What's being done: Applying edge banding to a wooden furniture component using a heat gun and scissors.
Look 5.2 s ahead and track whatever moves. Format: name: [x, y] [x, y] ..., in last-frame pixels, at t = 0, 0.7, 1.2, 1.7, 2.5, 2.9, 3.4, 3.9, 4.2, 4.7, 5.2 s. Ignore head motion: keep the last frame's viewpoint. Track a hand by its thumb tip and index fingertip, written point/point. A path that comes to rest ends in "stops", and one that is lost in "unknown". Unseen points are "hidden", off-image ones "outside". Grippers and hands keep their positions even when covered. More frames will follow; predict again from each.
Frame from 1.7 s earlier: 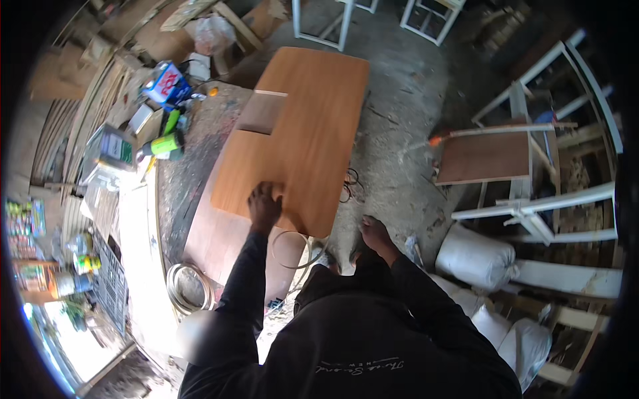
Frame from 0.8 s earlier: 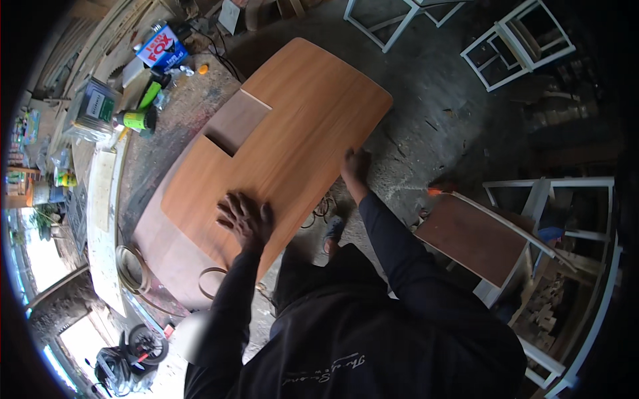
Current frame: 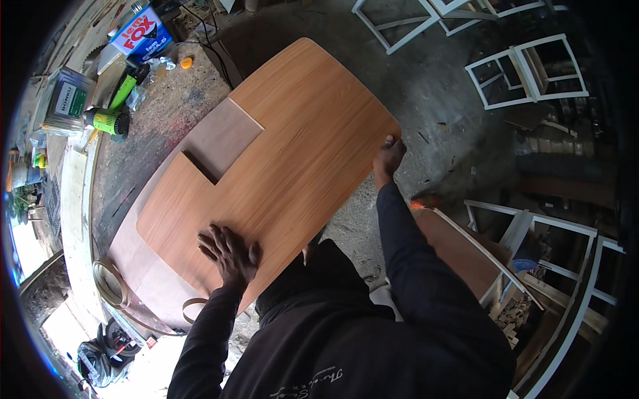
notched wood-grain panel: [278, 175] [283, 169] [277, 167] [263, 180] [244, 208] [246, 199] [248, 200] [246, 204] [256, 202] [249, 197] [264, 189]
green heat gun: [108, 116] [108, 116] [108, 116] [108, 116] [108, 116] [110, 109] [116, 99] [456, 4] [482, 74] [363, 24] [426, 163]
left hand: [255, 245]/[223, 228] [251, 251]/[219, 232] [255, 242]/[223, 227] [244, 280]/[239, 295] [255, 292]/[249, 300] [267, 301]/[264, 300] [256, 304]/[254, 299] [213, 300]/[211, 305] [184, 225]/[165, 217] [182, 238]/[154, 225] [186, 241]/[159, 227]
right hand: [388, 137]/[394, 139] [388, 143]/[398, 133] [387, 140]/[391, 128] [362, 103]/[364, 89] [235, 234]/[204, 208] [127, 88]/[118, 85] [135, 76]/[116, 75] [453, 26]/[457, 14] [469, 43]/[460, 35] [388, 31]/[391, 17] [404, 163]/[407, 165]

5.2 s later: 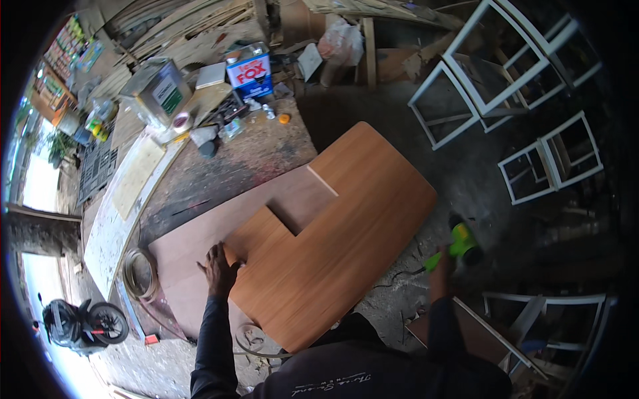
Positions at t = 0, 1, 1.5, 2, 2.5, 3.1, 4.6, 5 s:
notched wood-grain panel: [329, 242] [332, 240] [327, 245] [316, 254] stops
green heat gun: [459, 244] [425, 223] [420, 198] [431, 206] [422, 289] [382, 330] [370, 375] [376, 366]
coiled edge banding strip: [141, 274] [141, 274] [141, 274] [149, 293] [144, 288] [149, 303] [202, 293] [174, 325]
left hand: [240, 266]/[219, 244] [249, 271]/[223, 253] [255, 291]/[237, 276] [282, 347]/[277, 338] [253, 340]/[250, 340] [209, 264]/[213, 261] [309, 344]/[302, 336] [305, 337]/[301, 333]
right hand: [441, 245]/[444, 247] [405, 227]/[410, 222] [401, 203]/[404, 199] [409, 212]/[412, 209] [404, 294]/[408, 289] [358, 341]/[368, 333] [362, 393]/[353, 387] [371, 383]/[359, 378]

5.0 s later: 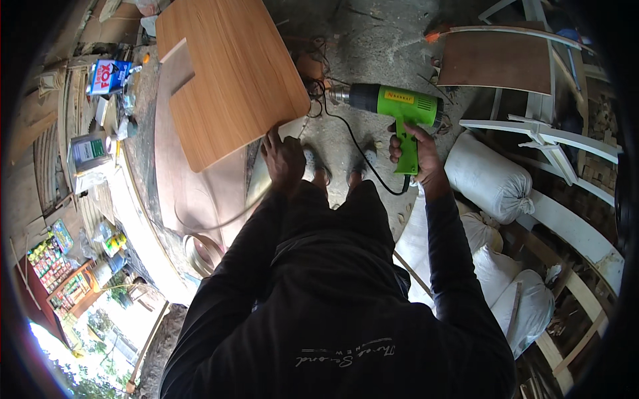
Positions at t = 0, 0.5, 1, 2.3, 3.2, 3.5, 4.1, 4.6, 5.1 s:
green heat gun: [401, 108] [396, 108] [391, 112] [358, 170] [348, 156] [356, 138] [364, 122] [395, 124] [200, 76]
coiled edge banding strip: [204, 249] [208, 228] [205, 230] [204, 218] [202, 216] [202, 216] [203, 216] [201, 217] [199, 223]
left hand: [297, 141]/[292, 141] [287, 145]/[282, 144] [285, 145]/[280, 144] [269, 141]/[269, 138] [271, 140]/[269, 136] [273, 139]/[269, 135] [271, 140]/[269, 135] [273, 139]/[271, 136] [278, 141]/[275, 138]
right hand: [408, 123]/[392, 130] [393, 117]/[383, 127] [393, 124]/[382, 133] [358, 187]/[346, 191] [367, 174]/[352, 178] [378, 155]/[365, 162] [395, 135]/[385, 148] [410, 154]/[408, 148] [259, 68]/[243, 48]

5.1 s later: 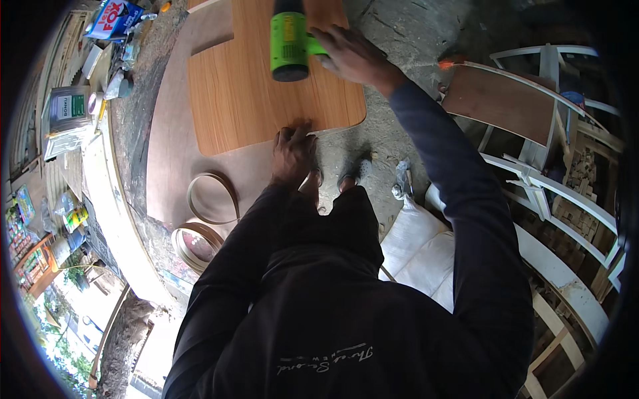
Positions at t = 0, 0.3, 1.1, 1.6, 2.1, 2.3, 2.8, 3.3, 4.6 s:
notched wood-grain panel: [275, 75] [275, 75] [275, 75] [275, 75] [273, 52] [267, 51] [274, 40] [280, 60] [287, 60]
green heat gun: [292, 42] [281, 50] [316, 46] stops
coiled edge banding strip: [206, 221] [209, 218] [208, 212] [209, 208] [226, 222] [211, 225] [246, 207] [238, 237] [230, 200]
left hand: [314, 141]/[312, 137] [317, 139]/[315, 135] [311, 139]/[310, 134] [310, 137]/[310, 131] [249, 87]/[248, 87] [196, 59]/[195, 53] [220, 79]/[221, 73] [229, 104]/[229, 94] [227, 117]/[229, 115]
right hand: [322, 57]/[314, 29] [315, 65]/[306, 43] [353, 132]/[355, 121] [361, 132]/[362, 110] [358, 120]/[359, 116] [354, 120]/[353, 116] [394, 113]/[390, 111] [414, 83]/[408, 84] [399, 82]/[397, 78]

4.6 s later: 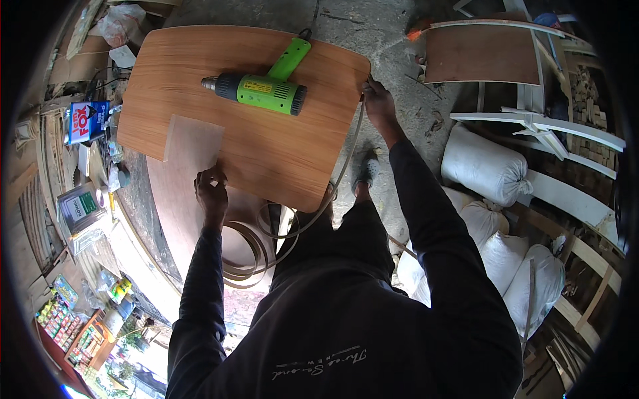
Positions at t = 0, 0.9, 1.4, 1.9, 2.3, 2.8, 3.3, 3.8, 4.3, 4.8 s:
notched wood-grain panel: [250, 110] [253, 112] [252, 112] [251, 113] [251, 113] [249, 117] [250, 119] [251, 114] [233, 104] [233, 101]
coiled edge banding strip: [248, 249] [245, 251] [243, 253] [244, 252] [245, 253] [244, 252] [244, 251] [248, 246] [248, 234] [259, 227]
left hand: [220, 178]/[221, 176] [221, 175]/[221, 175] [222, 177]/[222, 177] [233, 180]/[222, 169] [239, 181]/[219, 165] [239, 180]/[219, 165] [239, 181]/[220, 164] [241, 177]/[220, 162] [259, 170]/[236, 162] [266, 177]/[253, 168]
right hand: [364, 85]/[363, 80] [362, 91]/[361, 84] [354, 112]/[355, 104] [337, 150]/[341, 144] [337, 154]/[340, 153] [325, 188]/[331, 185] [317, 209]/[325, 189] [322, 208]/[321, 195] [348, 149]/[354, 139] [368, 148]/[365, 138]

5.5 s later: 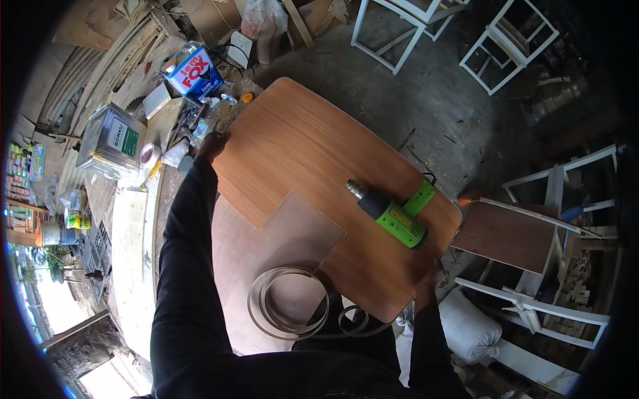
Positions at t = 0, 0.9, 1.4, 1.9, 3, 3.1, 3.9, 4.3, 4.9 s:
notched wood-grain panel: [334, 190] [300, 218] [301, 221] [310, 219] [291, 203] [291, 203] [291, 203] [299, 209] [292, 215]
coiled edge banding strip: [290, 302] [323, 309] [340, 304] [297, 332] [386, 308] [371, 310] [272, 357] [254, 312] [273, 282]
left hand: [231, 134]/[224, 140] [184, 269]/[186, 270] [251, 289]/[233, 281] [266, 338]/[257, 329] [400, 324]/[394, 322] [394, 317]/[388, 318] [240, 342]/[231, 337] [279, 332]/[278, 305] [325, 314]/[315, 299]
right hand: [434, 259]/[431, 256] [414, 173]/[411, 173] [394, 155]/[402, 162] [414, 183]/[410, 182] [419, 262]/[417, 263] [419, 264]/[419, 265] [424, 226]/[426, 219] [425, 227]/[425, 223] [409, 180]/[400, 163]

